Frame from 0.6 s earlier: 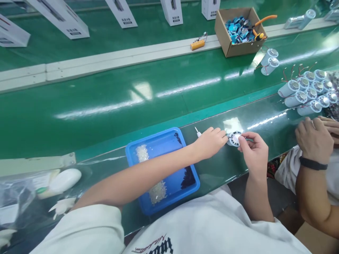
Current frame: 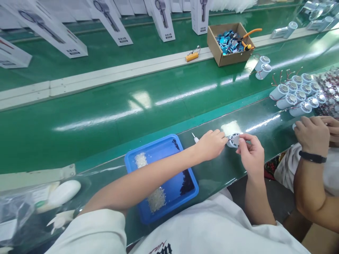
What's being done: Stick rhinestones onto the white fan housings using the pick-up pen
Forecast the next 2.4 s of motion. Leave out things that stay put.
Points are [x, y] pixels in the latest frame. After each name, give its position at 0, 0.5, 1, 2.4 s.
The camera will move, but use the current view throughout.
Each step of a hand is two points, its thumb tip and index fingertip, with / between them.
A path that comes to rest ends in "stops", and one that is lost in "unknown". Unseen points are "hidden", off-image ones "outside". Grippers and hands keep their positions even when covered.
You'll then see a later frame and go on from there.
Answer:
left hand: [223, 143]/[221, 145] [224, 144]/[221, 146] [225, 145]/[221, 146] [237, 140]/[232, 137]
right hand: [240, 139]/[238, 137] [241, 139]/[240, 139] [240, 139]/[239, 140] [237, 137]/[230, 132]

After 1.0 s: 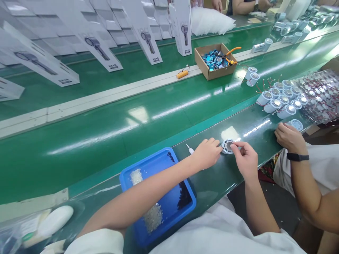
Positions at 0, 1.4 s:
left hand: [219, 152]/[216, 154] [230, 146]/[225, 144]
right hand: [232, 145]/[232, 146] [229, 143]/[223, 139]

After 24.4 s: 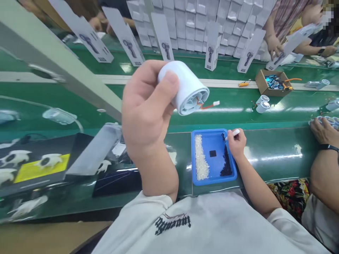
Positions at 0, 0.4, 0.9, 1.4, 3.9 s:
white pick-up pen: [234, 133] [232, 124] [227, 127] [217, 146] [198, 156]
white fan housing with wire: [184, 87] [168, 170] [165, 165] [176, 147] hidden
left hand: [185, 68]/[180, 78] [165, 165]/[164, 157] [158, 166]/[160, 157] [171, 145]/[170, 149] unknown
right hand: [230, 131]/[233, 137] [229, 129]/[233, 135] [221, 133]/[227, 138] [210, 150]/[212, 152] [209, 159]/[205, 160]

